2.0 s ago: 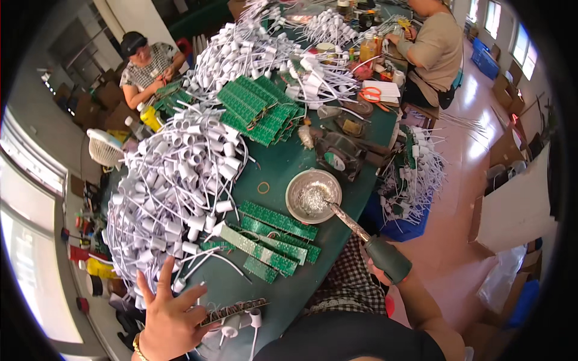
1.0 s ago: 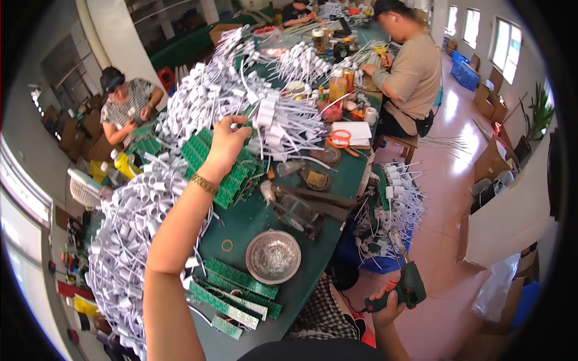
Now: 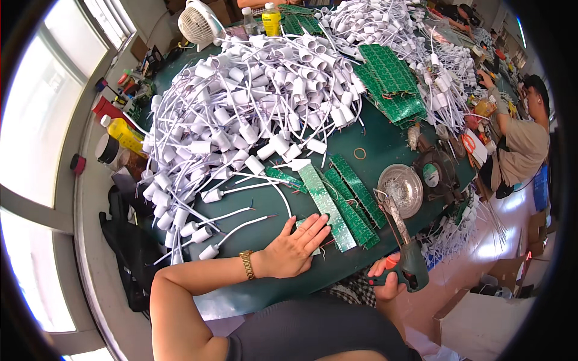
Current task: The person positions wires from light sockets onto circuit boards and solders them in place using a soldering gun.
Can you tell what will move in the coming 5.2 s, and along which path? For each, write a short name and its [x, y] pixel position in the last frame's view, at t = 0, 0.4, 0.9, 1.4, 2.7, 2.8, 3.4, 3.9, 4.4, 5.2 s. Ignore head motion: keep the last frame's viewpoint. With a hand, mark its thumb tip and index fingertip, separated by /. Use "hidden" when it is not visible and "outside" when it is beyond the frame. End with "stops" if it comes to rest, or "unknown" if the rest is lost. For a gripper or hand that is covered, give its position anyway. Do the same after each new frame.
dark green soldering gun: [409, 256] [408, 266] [396, 274] [356, 279] [357, 291] [359, 287] [355, 288] [358, 297] [352, 294] [362, 279]
white light socket with wire: hidden hidden [264, 218] [273, 240] [274, 241] [276, 241] [280, 241] stops
left hand: [312, 260]/[328, 229] [257, 154]/[269, 139] [275, 236]/[283, 220] [279, 238]/[283, 230] [281, 240]/[281, 235] [278, 239]/[281, 233] [282, 236]/[286, 232] stops
right hand: [392, 274]/[394, 255] [389, 285]/[388, 266] [378, 292]/[376, 270] [340, 301]/[335, 281] [337, 304]/[338, 295] [342, 301]/[341, 291] [339, 300]/[337, 283] [341, 308]/[341, 302] [338, 305]/[340, 299] [342, 304]/[341, 280]

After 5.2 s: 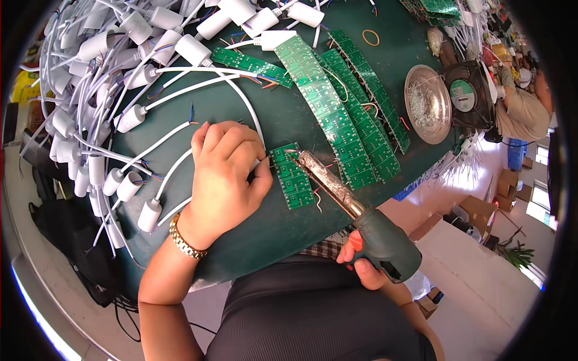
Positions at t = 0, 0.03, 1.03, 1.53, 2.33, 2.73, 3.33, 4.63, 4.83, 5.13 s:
dark green soldering gun: [379, 233] [379, 233] [363, 240] [366, 240] [357, 231] [387, 230] [348, 169] [380, 209] [367, 234] [356, 240]
white light socket with wire: [252, 169] [251, 169] [249, 157] [250, 156] [250, 157] [254, 154] [240, 178] [236, 177] [238, 177] [241, 177]
left hand: [255, 162]/[259, 159] [255, 162]/[258, 159] [254, 155]/[253, 154] [257, 155]/[257, 153] [257, 153]/[255, 152] [259, 153]/[259, 153] [244, 186]/[248, 179] [243, 173]/[240, 174] [246, 174]/[245, 174] [246, 174]/[245, 173]
right hand: [351, 267]/[350, 232] [350, 267]/[349, 233] [337, 258]/[343, 235] [342, 258]/[342, 239] [337, 259]/[338, 247] [358, 260]/[354, 222] [338, 210]/[309, 176] [358, 258]/[344, 212] [343, 259]/[341, 234] [335, 256]/[336, 245]

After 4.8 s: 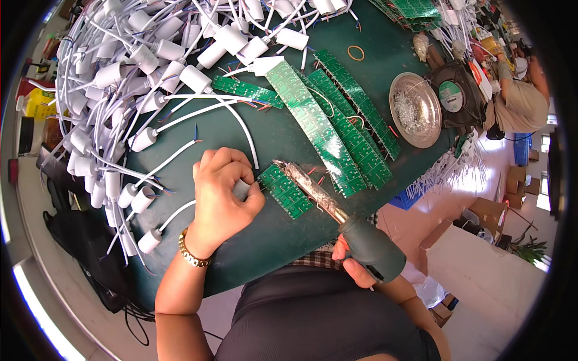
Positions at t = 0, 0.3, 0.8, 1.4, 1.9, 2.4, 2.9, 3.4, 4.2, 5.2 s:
dark green soldering gun: [364, 239] [356, 246] [349, 244] [391, 214] [333, 166] [348, 178] [355, 184] [353, 183] [346, 194] [388, 249]
short green circuit board: [285, 191] [285, 191] [285, 191] [285, 191] [279, 185] [287, 186] [289, 188] [286, 188] [297, 182] [297, 184]
white light socket with wire: [240, 190] [242, 189] [243, 190] [244, 189] [243, 190] [281, 147] stops
white light socket with wire: [195, 79] [195, 79] [195, 79] [195, 79] [195, 79] [195, 79] [116, 47] [258, 263] [267, 200] [267, 187]
left hand: [249, 188]/[247, 187] [248, 187]/[247, 186] [250, 188]/[248, 186] [249, 188]/[248, 186] [250, 186]/[247, 186] [233, 151]/[220, 139] [127, 53]/[111, 42] [265, 270]/[264, 251] [267, 198]/[267, 193] [270, 183]/[275, 177]
right hand: [341, 264]/[339, 240] [336, 262]/[337, 252] [335, 262]/[334, 255] [365, 250]/[355, 215] [319, 212]/[305, 181] [326, 215]/[317, 188] [340, 221]/[322, 191] [334, 224]/[320, 191] [321, 235]/[311, 203] [361, 272]/[358, 245]

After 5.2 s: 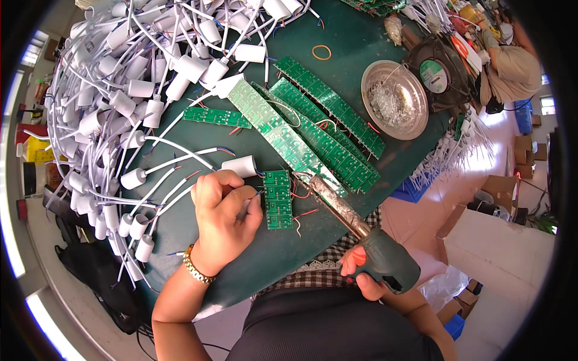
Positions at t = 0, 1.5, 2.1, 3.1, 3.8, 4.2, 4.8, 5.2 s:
dark green soldering gun: [384, 253] [353, 257] [381, 236] [348, 209] [366, 216] [369, 252] [355, 257] [352, 258]
white light socket with wire: [242, 208] [251, 194] [250, 198] [247, 197] hidden hidden hidden hidden
left hand: [252, 201]/[253, 196] [250, 193]/[252, 185] [249, 192]/[251, 185] [254, 193]/[253, 187] stops
right hand: [357, 280]/[351, 253] [336, 276]/[335, 266] [350, 278]/[347, 245] [323, 254]/[311, 220] [340, 259]/[325, 223] [344, 277]/[338, 245] [334, 281]/[331, 263] [334, 281]/[331, 266]

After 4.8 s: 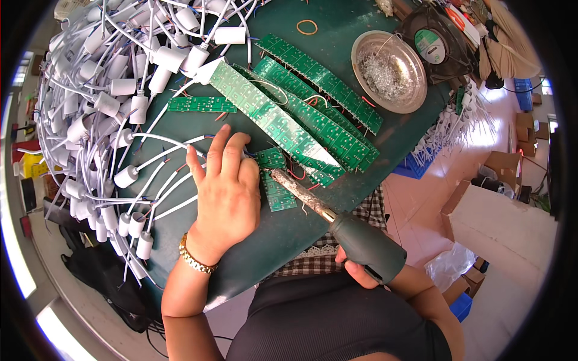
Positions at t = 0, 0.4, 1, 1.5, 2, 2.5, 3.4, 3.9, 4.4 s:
dark green soldering gun: [358, 240] [354, 241] [362, 235] [369, 236] [383, 185] [355, 181] [348, 173] stops
white light socket with wire: hidden hidden hidden hidden hidden hidden [93, 127] [142, 158] [147, 142]
left hand: [248, 178]/[246, 172] [248, 178]/[248, 170] [248, 178]/[249, 167] [248, 176]/[248, 166] [252, 179]/[248, 167] [235, 159]/[199, 124] [109, 127]/[103, 135] [82, 204]/[57, 195] [156, 151]/[150, 135]
right hand: [338, 266]/[334, 247] [337, 266]/[333, 250] [340, 264]/[341, 248] [351, 263]/[344, 243] [359, 234]/[332, 190] [334, 228]/[321, 184] [334, 221]/[314, 185] stops

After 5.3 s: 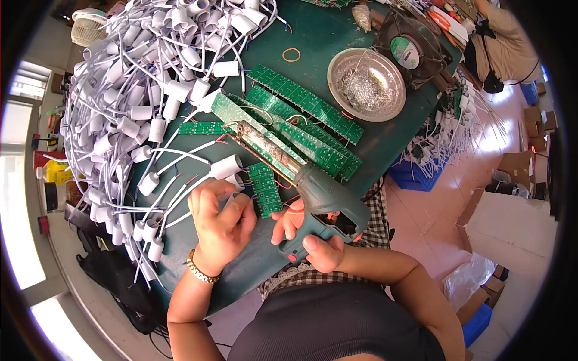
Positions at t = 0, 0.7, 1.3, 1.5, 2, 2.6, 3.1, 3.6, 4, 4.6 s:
dark green soldering gun: [323, 193] [359, 257] [363, 250] [365, 248] [357, 244] [355, 256] [366, 249] [358, 219] [298, 173] [332, 201]
short green circuit board: [266, 190] [266, 190] [266, 190] [266, 190] [266, 190] [266, 190] [266, 190] [266, 190] [262, 186] [276, 204]
white light socket with wire: [235, 208] [243, 211] [245, 211] [247, 212] [243, 210] [244, 210] [246, 208] [248, 210] [250, 218] [257, 215]
left hand: [242, 207]/[246, 203] [246, 205]/[244, 199] [246, 205]/[243, 201] [248, 205]/[245, 199] [246, 206]/[242, 201] [247, 206]/[244, 203] [249, 206]/[245, 202] [248, 204]/[244, 199] [249, 233]/[240, 213] [238, 223]/[238, 199]
right hand: [303, 243]/[294, 205] [340, 273]/[340, 262] [339, 277]/[337, 255] [342, 281]/[338, 253] [339, 275]/[333, 250] [337, 272]/[338, 255] [340, 276]/[341, 256] [345, 257]/[330, 223] [295, 217]/[270, 188] [324, 240]/[302, 207]

